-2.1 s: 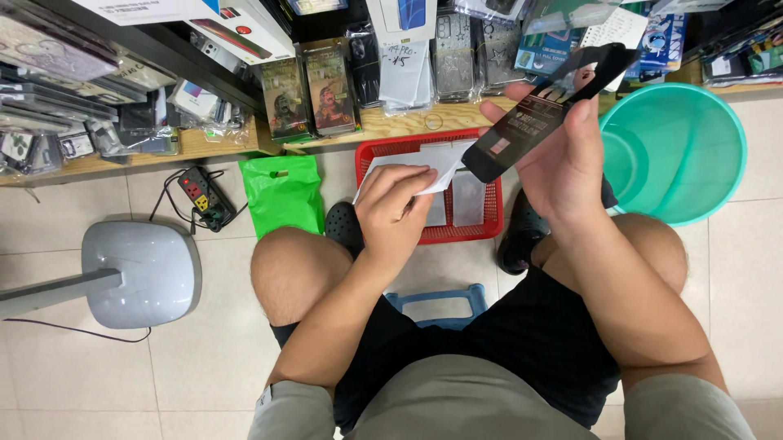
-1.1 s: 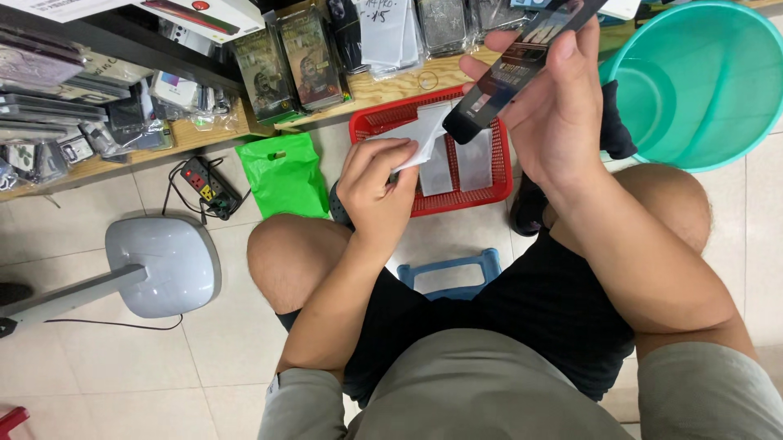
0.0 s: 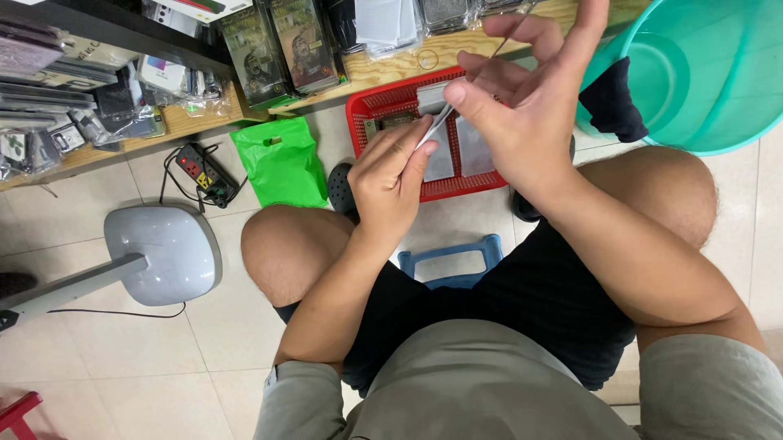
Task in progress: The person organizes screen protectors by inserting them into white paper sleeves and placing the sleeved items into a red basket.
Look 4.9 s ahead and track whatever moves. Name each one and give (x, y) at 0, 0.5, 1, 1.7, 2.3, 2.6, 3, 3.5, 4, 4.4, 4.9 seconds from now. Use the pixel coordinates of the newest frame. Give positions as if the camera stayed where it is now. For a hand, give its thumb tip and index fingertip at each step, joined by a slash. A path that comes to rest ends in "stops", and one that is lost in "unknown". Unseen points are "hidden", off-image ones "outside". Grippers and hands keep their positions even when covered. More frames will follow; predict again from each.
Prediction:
black glass screen protector: (492, 59) (451, 76) hidden hidden hidden hidden hidden hidden hidden hidden hidden
white paper sleeve: (434, 125) (401, 178) (347, 221) (464, 142) (443, 114) (443, 114) (443, 114) hidden hidden hidden hidden
white paper sleeve: (439, 159) (439, 159) (439, 159) (439, 159) (439, 159) (438, 137) (424, 136) (388, 132) (403, 122) (384, 125) (469, 223)
black glass screen protector: hidden hidden hidden hidden hidden hidden hidden hidden (370, 24) (343, 18) (498, 121)
left hand: (431, 141)/(427, 119) (409, 135)/(422, 138) (404, 127)/(420, 128) (363, 108)/(346, 79) (330, 96)/(316, 70) (334, 91)/(316, 67) (326, 95)/(307, 71) (287, 131)/(403, 86) (325, 102)/(444, 88) (317, 103)/(419, 80) (419, 155)/(524, 190)
right hand: (453, 82)/outside (508, 61)/(485, 27) (459, 109)/(438, 108) (507, 108)/(507, 105) (431, 160)/(450, 135) (423, 163)/(455, 133) (427, 146)/(431, 141) (404, 173)/(400, 172) (425, 178)/(416, 169) (446, 161)/(436, 146) (581, 148)/(452, 54)

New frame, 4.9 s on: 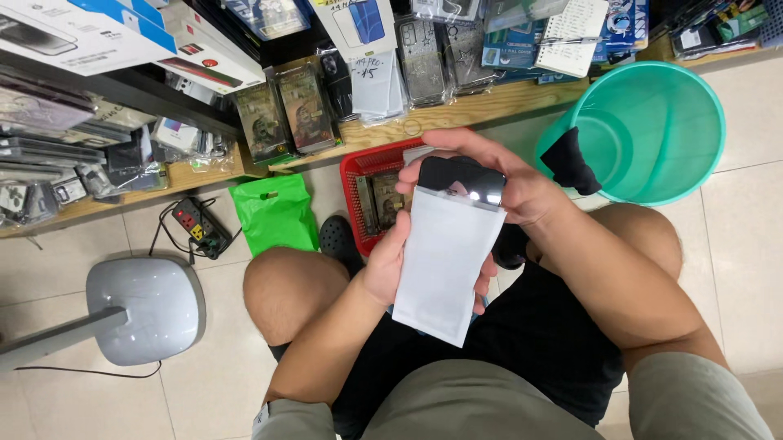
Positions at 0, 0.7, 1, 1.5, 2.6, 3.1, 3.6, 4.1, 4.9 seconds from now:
white paper sleeve: (447, 265) (451, 300) (436, 302) (382, 222) (349, 208) (384, 199) (394, 214) (372, 221) (384, 210)
black glass screen protector: (461, 181) (456, 198) (433, 222) (416, 212) (386, 200) (417, 212) (417, 210) (397, 199) (414, 207)
left hand: (402, 208)/(489, 236) (408, 194)/(496, 210) (381, 185)/(467, 190) (365, 187)/(446, 181) (333, 180)/(407, 165) (374, 196)/(420, 165) (384, 193)/(428, 167) (354, 181)/(404, 156) (372, 191)/(427, 167)
right hand: (521, 201)/(425, 133) (513, 131)/(443, 118) (487, 143)/(418, 117) (458, 215)/(421, 136) (448, 283)/(416, 219) (431, 235)/(406, 154) (420, 244)/(389, 167) (402, 284)/(366, 216) (423, 235)/(404, 155)

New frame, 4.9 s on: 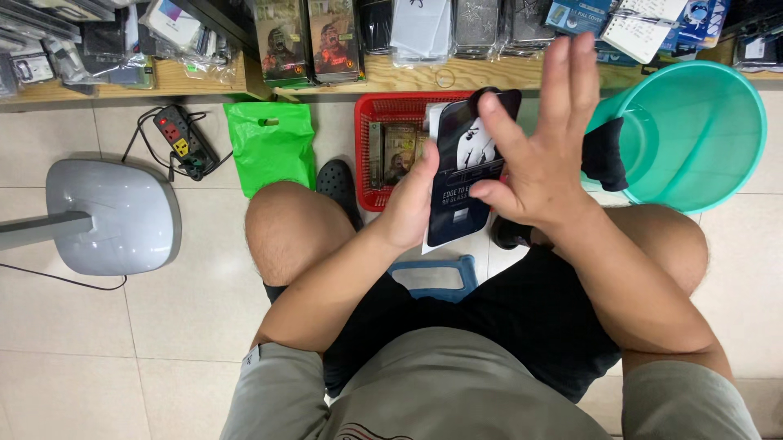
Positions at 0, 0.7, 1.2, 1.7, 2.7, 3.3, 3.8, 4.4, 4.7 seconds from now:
white paper sleeve: (431, 165) (353, 86) (401, 224) (416, 159) (434, 142) (421, 138) (448, 160) (457, 151) (477, 129)
black glass screen protector: (467, 169) (411, 129) (395, 124) (458, 164) (469, 174) (457, 166) (465, 162) (551, 78) (649, 81)
left hand: (427, 141)/(491, 126) (350, 103)/(441, 92) (332, 100)/(430, 86) (406, 127)/(491, 131) (426, 145)/(498, 144) (416, 147)/(467, 127) (451, 132)/(457, 92) (451, 125)/(459, 125) (465, 136)/(469, 122)
right hand: (478, 203)/(484, 105) (427, 286)/(393, 228) (445, 270)/(415, 209) (496, 209)/(486, 116) (498, 196)/(506, 92) (496, 178)/(513, 73) (442, 182)/(484, 80) (531, 105)/(583, 22) (757, 61)/outside

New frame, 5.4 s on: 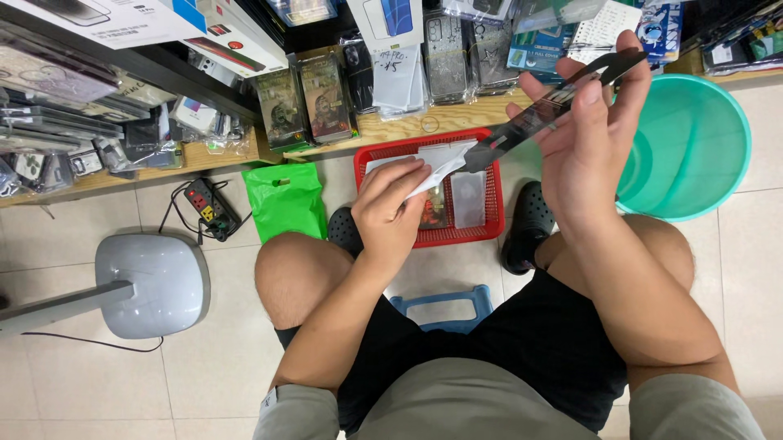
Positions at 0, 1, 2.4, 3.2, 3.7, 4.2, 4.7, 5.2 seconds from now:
white paper sleeve: (431, 167) (440, 166) (419, 175) (473, 199) hidden hidden hidden hidden
black glass screen protector: (553, 110) (526, 119) hidden hidden hidden hidden hidden hidden
stack of white paper sleeves: hidden hidden hidden hidden (470, 202) (458, 192) (413, 190) (414, 171)
left hand: (426, 178)/(427, 169) (434, 182)/(436, 169) (392, 149)/(408, 146) (405, 163)/(382, 134) (390, 154)/(383, 133) (399, 161)/(387, 134) (418, 186)/(437, 168) (385, 171)/(393, 166)
right hand: (591, 89)/(625, 44) (552, 105)/(591, 59) (443, 162)/(441, 150) (490, 198)/(494, 187) (459, 196)/(468, 173) (459, 190)/(459, 181) (417, 184)/(425, 107) (442, 175)/(453, 165)

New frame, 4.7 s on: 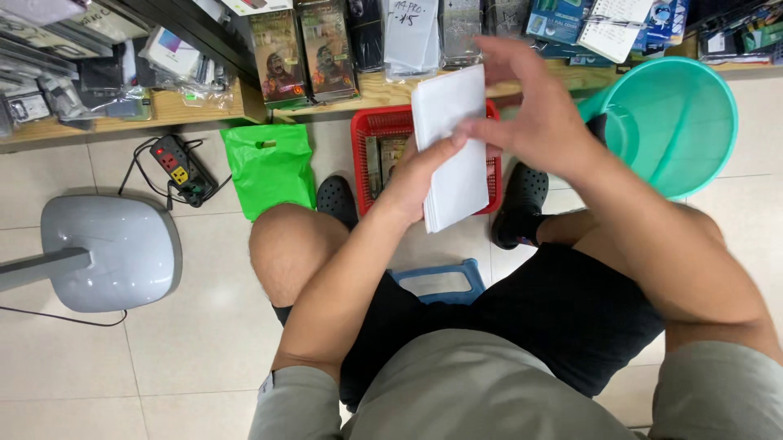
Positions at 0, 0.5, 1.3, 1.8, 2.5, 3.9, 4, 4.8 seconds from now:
stack of white paper sleeves: (451, 147) (455, 126) (469, 115) (472, 111) (424, 139) (347, 173) (342, 173) (390, 285)
dark green screen protector box: (472, 134) (472, 134) (472, 134) (472, 134) (472, 134) (461, 172) (459, 170) (435, 262)
left hand: (461, 141)/(472, 125) (435, 120)/(436, 117) (457, 117)/(452, 110) (424, 100)/(438, 106) (459, 155)/(411, 77) (330, 153)/(322, 110) (320, 149)/(320, 107) (429, 264)/(365, 184)
right hand: (460, 139)/(474, 54) (480, 133)/(488, 123) (498, 122)/(509, 112) (494, 120)/(502, 109) (464, 123)/(414, 134) (459, 160)/(460, 139) (464, 159)/(462, 138) (448, 258)/(437, 250)

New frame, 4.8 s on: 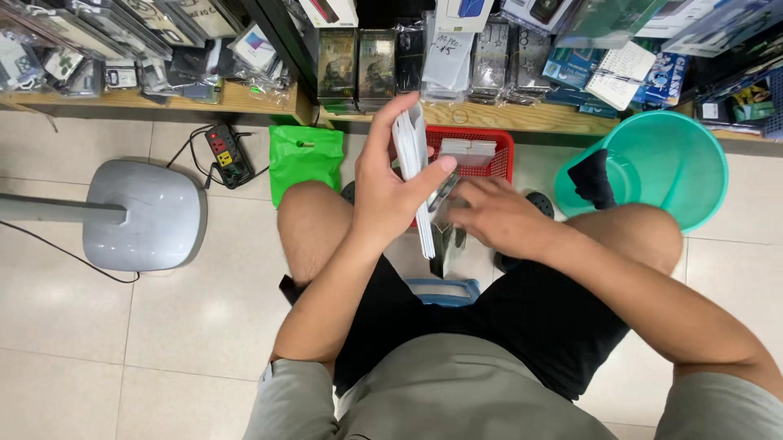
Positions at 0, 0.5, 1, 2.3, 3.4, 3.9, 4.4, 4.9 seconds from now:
stack of white paper sleeves: (415, 177) (401, 231) (381, 240) (429, 283) (438, 291) (440, 293) hidden hidden
dark green screen protector box: (445, 232) (423, 333) (419, 327) (440, 313) (442, 305) (449, 307) stops
left hand: (449, 158)/(410, 89) (426, 230)/(399, 136) (385, 265)/(373, 183) (408, 333)/(411, 241) (428, 310)/(432, 291) (429, 308)/(409, 287) (435, 297)/(437, 281) (431, 296)/(440, 283)
right hand: (458, 223)/(449, 217) (434, 292)/(429, 280) (417, 327)/(407, 306) (441, 301)/(451, 243) (440, 310)/(456, 278) (464, 300)/(479, 276) (472, 293)/(458, 280) (474, 289)/(456, 284)

